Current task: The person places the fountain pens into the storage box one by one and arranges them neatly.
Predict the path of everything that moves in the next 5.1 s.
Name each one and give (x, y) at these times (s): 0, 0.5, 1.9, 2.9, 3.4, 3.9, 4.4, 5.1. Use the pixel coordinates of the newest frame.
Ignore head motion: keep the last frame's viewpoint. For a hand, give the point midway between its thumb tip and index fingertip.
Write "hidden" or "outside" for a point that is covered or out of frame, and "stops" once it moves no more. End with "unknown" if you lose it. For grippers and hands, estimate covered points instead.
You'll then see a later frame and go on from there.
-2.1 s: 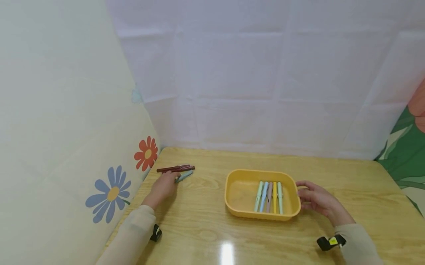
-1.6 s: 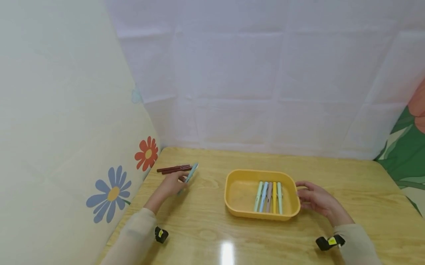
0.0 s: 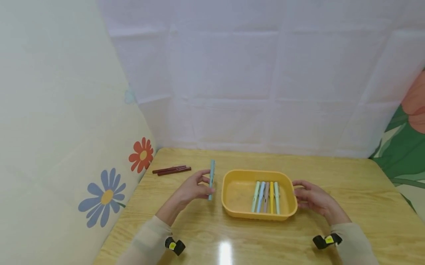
gray-blue fountain pen: (212, 180) (221, 180) (236, 182) (247, 190) (248, 192) (249, 195) stops
left hand: (200, 179) (209, 179) (225, 180) (235, 189) (236, 190) (237, 195) stops

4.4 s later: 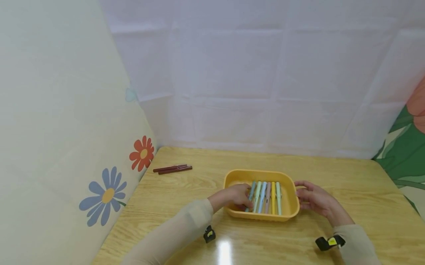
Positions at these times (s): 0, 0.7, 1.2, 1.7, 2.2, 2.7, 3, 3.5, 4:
left hand: (238, 197) (239, 197) (238, 196) (237, 191) (228, 175) (215, 167) (201, 165) (181, 165) (170, 167)

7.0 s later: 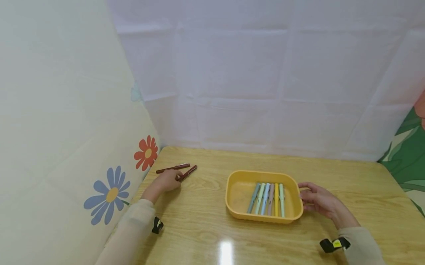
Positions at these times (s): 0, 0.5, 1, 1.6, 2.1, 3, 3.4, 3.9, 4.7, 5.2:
dark red fountain pen: (184, 177) (190, 175) (198, 174) (210, 177) (215, 179) (229, 185) (233, 188) (240, 188) (244, 192) (246, 194)
left hand: (170, 181) (176, 179) (184, 175) (196, 177) (203, 180) (215, 186) (220, 189) (225, 190) (229, 192) (230, 197)

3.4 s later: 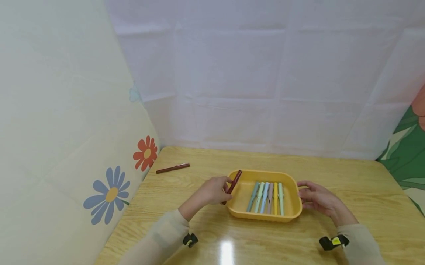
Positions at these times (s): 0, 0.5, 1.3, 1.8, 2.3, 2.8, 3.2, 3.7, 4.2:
dark red fountain pen: (232, 187) (239, 188) (243, 191) (245, 194) (245, 194) (247, 196) stops
left hand: (219, 188) (224, 190) (228, 192) (229, 196) (230, 198) (232, 197) (233, 196) (222, 181) (205, 171)

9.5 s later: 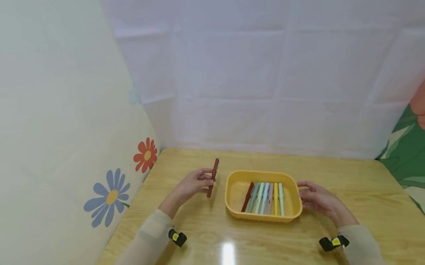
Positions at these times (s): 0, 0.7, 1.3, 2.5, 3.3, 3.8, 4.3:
dark red fountain pen: (213, 177) (223, 182) (231, 185) (240, 189) (242, 189) (240, 191) (242, 193)
left hand: (201, 175) (210, 178) (219, 182) (227, 188) (226, 186) (226, 186) (229, 188)

